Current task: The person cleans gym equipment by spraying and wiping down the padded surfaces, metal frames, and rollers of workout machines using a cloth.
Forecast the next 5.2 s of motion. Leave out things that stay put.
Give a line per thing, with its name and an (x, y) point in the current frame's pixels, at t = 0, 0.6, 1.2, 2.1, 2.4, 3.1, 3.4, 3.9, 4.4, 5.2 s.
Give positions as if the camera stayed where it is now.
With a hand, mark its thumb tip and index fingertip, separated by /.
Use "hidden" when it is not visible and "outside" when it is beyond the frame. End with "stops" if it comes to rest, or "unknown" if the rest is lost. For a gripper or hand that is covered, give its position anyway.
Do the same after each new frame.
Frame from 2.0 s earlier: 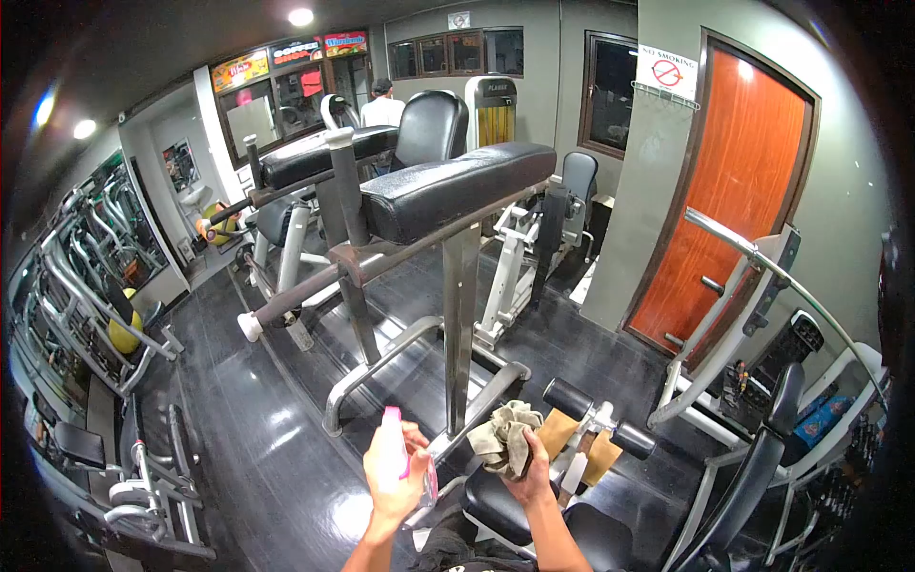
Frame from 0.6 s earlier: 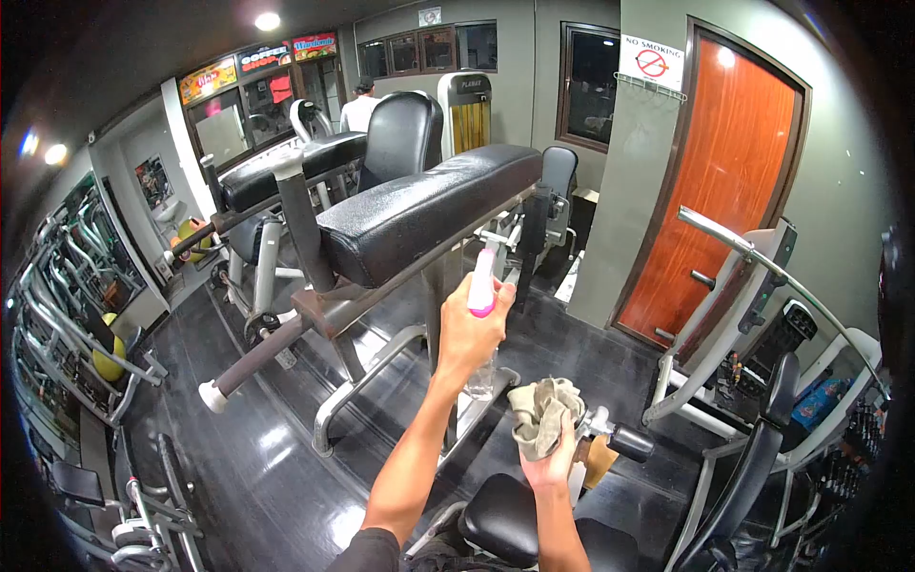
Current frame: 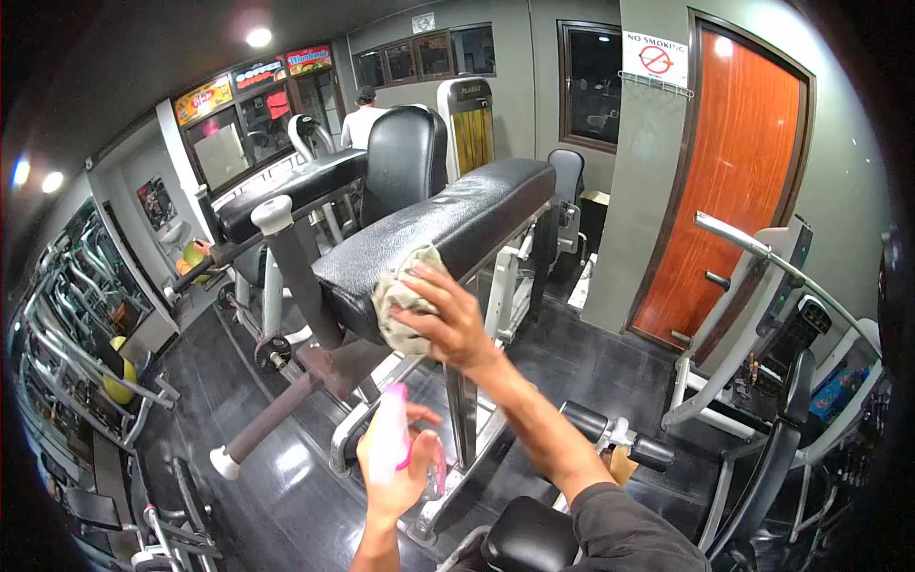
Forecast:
spray bottle with white and pink nozzle: (405, 443) (344, 414) (369, 401) (388, 415) (387, 413) (357, 417) (336, 481) (387, 545) (388, 565) (418, 521)
crumpled beige cloth: (409, 299) (461, 260) (498, 230) (559, 170) (515, 217) (403, 282) (443, 279) (361, 385) (448, 317) (450, 311)
left hand: (432, 427)/(421, 407) (366, 400)/(358, 378) (384, 381)/(354, 345) (398, 405)/(380, 382) (403, 400)/(384, 378) (385, 405)/(381, 390) (362, 471)/(354, 448) (412, 534)/(397, 511) (415, 556)/(394, 525) (444, 510)/(426, 481)
right hand: (403, 322)/(393, 307) (448, 279)/(450, 265) (484, 248)/(489, 226) (558, 164)/(563, 160) (505, 229)/(515, 208) (403, 306)/(394, 292) (428, 298)/(432, 267) (379, 404)/(350, 400) (460, 327)/(438, 322) (454, 326)/(438, 316)

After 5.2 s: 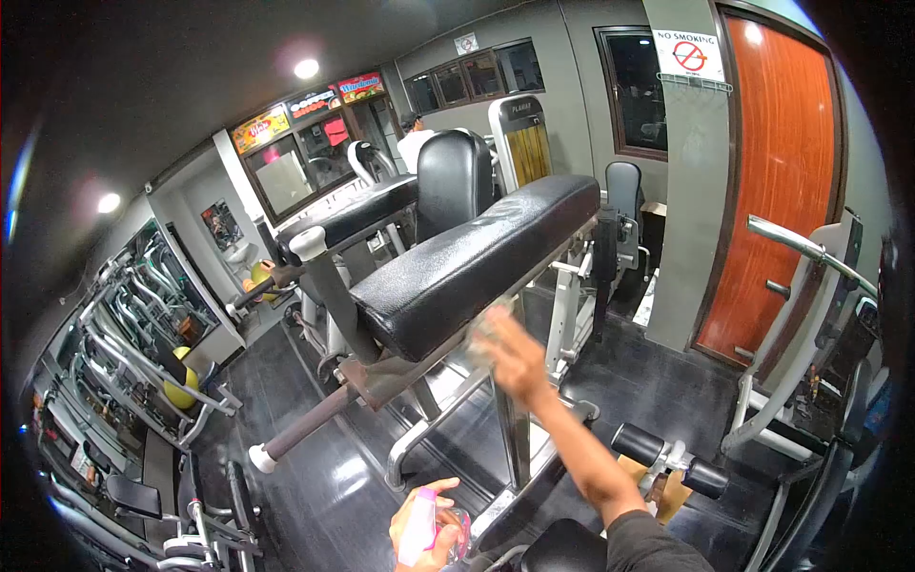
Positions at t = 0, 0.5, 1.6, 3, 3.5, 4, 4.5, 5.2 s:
spray bottle with white and pink nozzle: (430, 529) (438, 513) (496, 483) (490, 510) (481, 495) (483, 492) (480, 484) (470, 481)
crumpled beige cloth: (489, 330) (574, 247) (612, 455) (561, 425) (514, 345) (537, 313) (519, 412) (522, 406)
left hand: (456, 522)/(445, 492) (460, 507)/(450, 478) (519, 461)/(509, 465) (517, 500)/(508, 502) (507, 487)/(498, 485) (507, 485)/(500, 483) (505, 476)/(499, 473) (496, 474)/(489, 473)
right hand: (494, 345)/(476, 335) (570, 257)/(578, 233) (615, 446)/(616, 434) (569, 415)/(570, 402) (509, 359)/(514, 330) (533, 324)/(547, 297) (517, 414)/(522, 397) (521, 406)/(527, 394)

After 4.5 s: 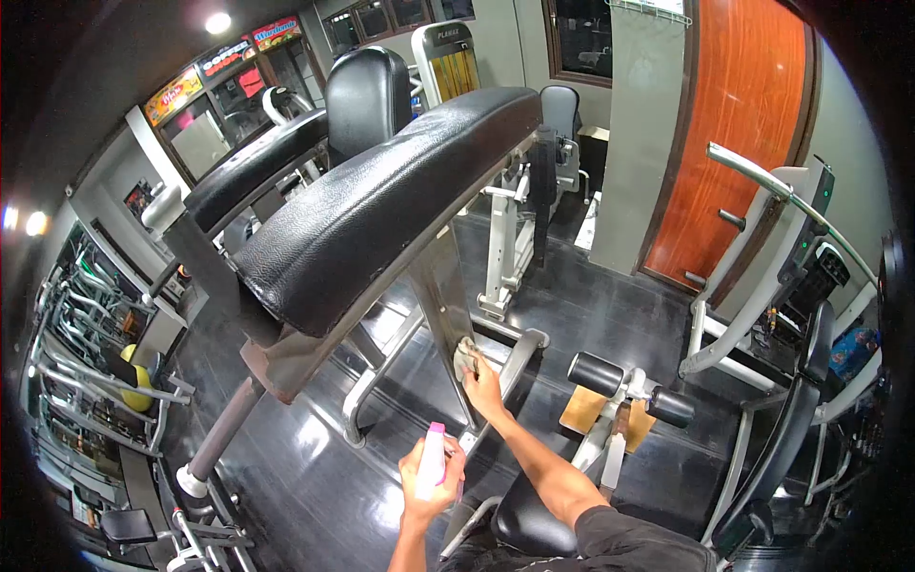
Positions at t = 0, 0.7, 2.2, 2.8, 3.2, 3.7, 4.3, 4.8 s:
spray bottle with white and pink nozzle: (433, 462) (422, 461) (422, 461) (424, 458) (409, 464) (402, 477) (386, 481) (387, 488)
crumpled beige cloth: (466, 359) (468, 352) (471, 223) (484, 333) (446, 250) (460, 344) (421, 323) (412, 310)
left hand: (460, 449)/(453, 446) (450, 448)/(441, 449) (450, 444)/(442, 444) (451, 444)/(442, 440) (434, 450)/(426, 445) (427, 465)/(418, 460) (412, 466)/(403, 463) (413, 475)/(404, 472)
right hand: (464, 362)/(467, 341) (467, 352)/(472, 337) (463, 204)/(449, 208) (475, 324)/(477, 324) (441, 268)/(443, 229) (463, 361)/(457, 334) (426, 337)/(414, 323) (422, 320)/(399, 317)

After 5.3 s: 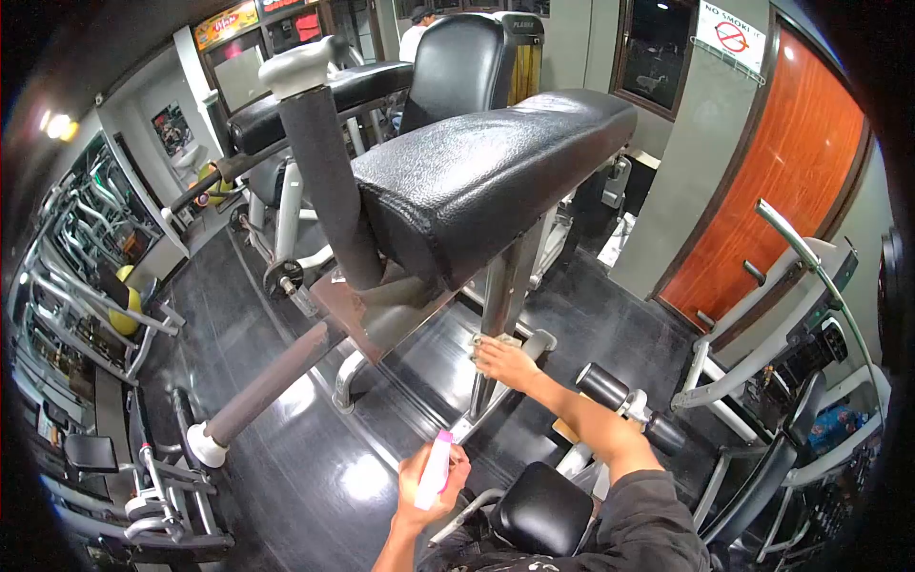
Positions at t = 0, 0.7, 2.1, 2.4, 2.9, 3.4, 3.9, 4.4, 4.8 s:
spray bottle with white and pink nozzle: (435, 473) (443, 464) (473, 477) (465, 473) (472, 472) (473, 479) (466, 482) (462, 482) (460, 488)
crumpled beige cloth: (489, 352) (501, 282) (540, 260) (552, 222) (516, 329) (527, 267) (493, 386) (502, 268) (507, 340)
left hand: (464, 460)/(455, 455) (468, 451)/(459, 443) (500, 463)/(490, 453) (493, 459)/(481, 448) (499, 458)/(489, 448) (503, 463)/(493, 456) (496, 469)/(486, 460) stops
right hand: (487, 364)/(476, 357) (499, 300)/(491, 281) (539, 259)/(538, 247) (556, 225)/(543, 225) (516, 326)/(516, 321) (522, 291)/(537, 250) (493, 394)/(497, 375) (500, 284)/(493, 258) (502, 359)/(511, 330)

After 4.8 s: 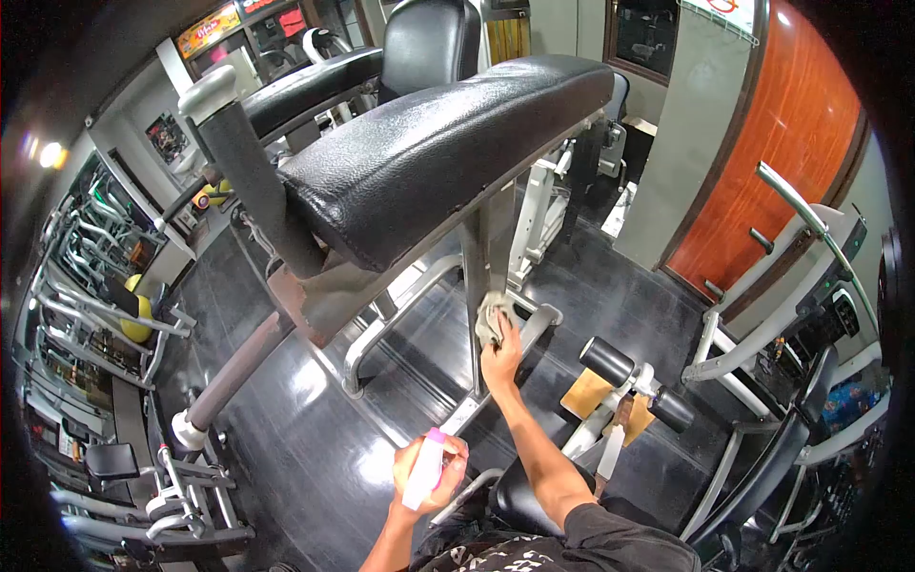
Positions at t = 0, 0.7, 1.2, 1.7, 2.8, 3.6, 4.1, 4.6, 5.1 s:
spray bottle with white and pink nozzle: (427, 470) (405, 475) (417, 468) (429, 458) (467, 461) (461, 440) (443, 433) (446, 446) (424, 468)
crumpled beige cloth: (492, 317) (469, 333) (486, 277) (484, 264) (530, 283) (504, 347) (527, 194) (511, 321) (598, 151)
left hand: (463, 452)/(452, 444) (436, 458)/(425, 452) (451, 455)/(441, 446) (460, 444)/(452, 434) (501, 454)/(494, 443) (488, 430)/(482, 423) (469, 422)/(463, 417) (475, 439)/(467, 427) (450, 453)/(441, 442)
right hand: (489, 337)/(495, 307) (466, 350)/(459, 338) (497, 284)/(498, 258) (493, 285)/(480, 258) (534, 275)/(531, 265) (499, 330)/(498, 329) (522, 198)/(514, 193) (507, 319)/(503, 312) (588, 154)/(595, 145)

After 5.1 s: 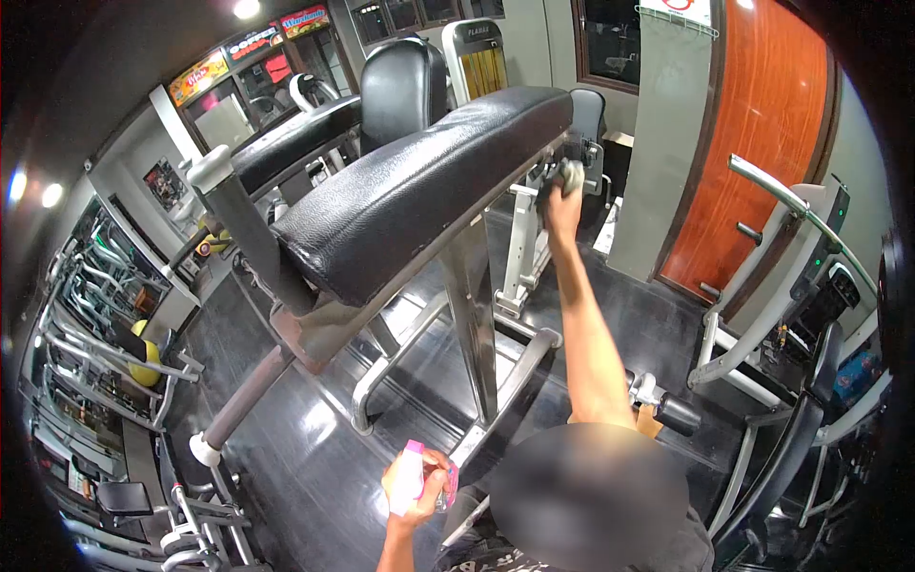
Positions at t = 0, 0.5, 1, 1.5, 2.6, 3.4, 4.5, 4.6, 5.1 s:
spray bottle with white and pink nozzle: (417, 480) (425, 485) (397, 501) (373, 523) outside outside outside outside outside
crumpled beige cloth: (563, 174) (528, 186) (379, 321) (280, 337) (307, 339) (565, 563) outside outside outside
left hand: (440, 466)/(432, 456) (451, 471)/(442, 462) (427, 486)/(415, 476) (395, 511)/(385, 499) outside/(366, 563) outside outside outside outside
right hand: (554, 179)/(561, 169) (515, 206)/(523, 170) (386, 349)/(386, 293) (313, 360)/(256, 322) (323, 353)/(283, 332) (586, 553)/(570, 539) outside outside unknown

